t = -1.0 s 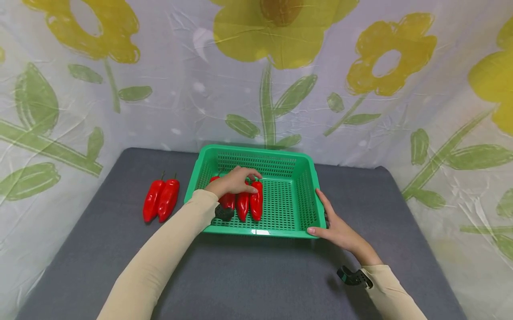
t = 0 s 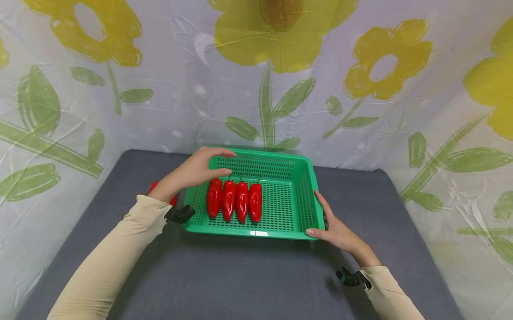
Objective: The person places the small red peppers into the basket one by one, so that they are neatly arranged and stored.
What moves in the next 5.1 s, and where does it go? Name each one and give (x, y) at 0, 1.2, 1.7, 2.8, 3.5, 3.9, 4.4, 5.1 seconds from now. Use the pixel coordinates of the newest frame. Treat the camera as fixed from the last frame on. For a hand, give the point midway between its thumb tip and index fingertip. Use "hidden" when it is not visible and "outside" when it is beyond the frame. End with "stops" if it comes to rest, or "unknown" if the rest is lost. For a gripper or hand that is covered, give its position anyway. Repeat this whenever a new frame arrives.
small red pepper: (152, 188) (152, 188) (152, 188) (154, 203) (155, 205) (152, 199) (158, 186) (174, 176)
left hand: (229, 165) (156, 184) (154, 189) (155, 192) (154, 192) (151, 185) (156, 171) (171, 161)

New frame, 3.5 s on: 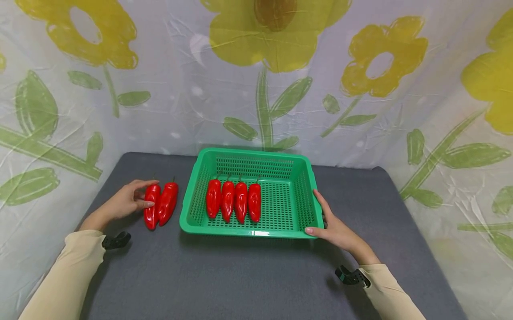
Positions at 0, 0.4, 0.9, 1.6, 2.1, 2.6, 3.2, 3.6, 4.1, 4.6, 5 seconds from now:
small red pepper: (151, 206) (149, 200) (153, 186) (168, 176) (186, 169) (209, 167) (240, 174) (253, 176) (267, 184) (271, 194) (269, 198)
left hand: (153, 193) (150, 187) (155, 172) (169, 163) (186, 155) (210, 153) (241, 162) (253, 163) (267, 171) (272, 182) (271, 187)

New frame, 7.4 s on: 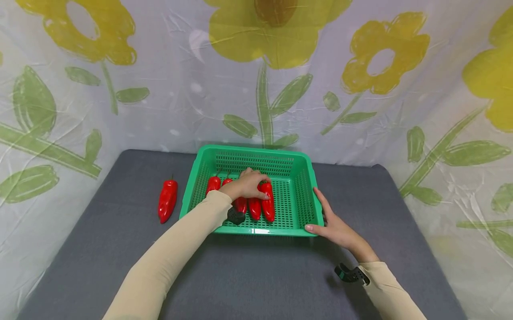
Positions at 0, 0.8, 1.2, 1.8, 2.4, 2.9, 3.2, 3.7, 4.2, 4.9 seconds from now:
left hand: (266, 189) (266, 185) (265, 175) (240, 161) (202, 158) (181, 165) (174, 174) (169, 184) stops

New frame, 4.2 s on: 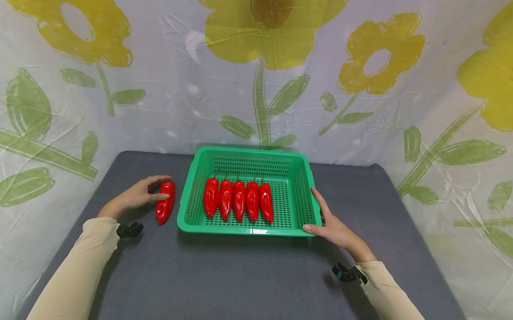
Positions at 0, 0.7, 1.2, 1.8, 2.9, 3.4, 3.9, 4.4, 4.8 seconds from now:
small red pepper: (165, 203) (166, 202) (167, 202) (168, 198) (182, 173) (195, 171) (210, 172) (227, 172) (238, 173)
left hand: (167, 188) (168, 189) (169, 189) (169, 182) (186, 156) (201, 154) (217, 156) (231, 156) (241, 157)

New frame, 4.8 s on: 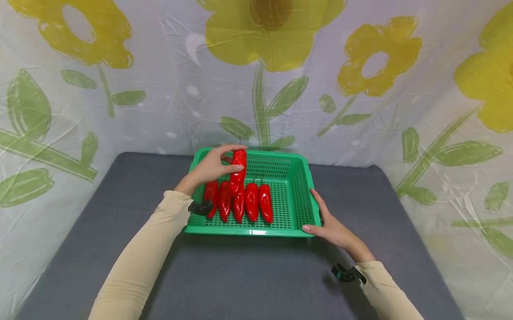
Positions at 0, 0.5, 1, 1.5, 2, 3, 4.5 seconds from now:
small red pepper: (238, 172) (250, 175) (261, 177) (269, 180) (271, 183) (278, 191) (278, 197)
left hand: (240, 158) (252, 160) (264, 164) (271, 166) (273, 168) (279, 176) (280, 185)

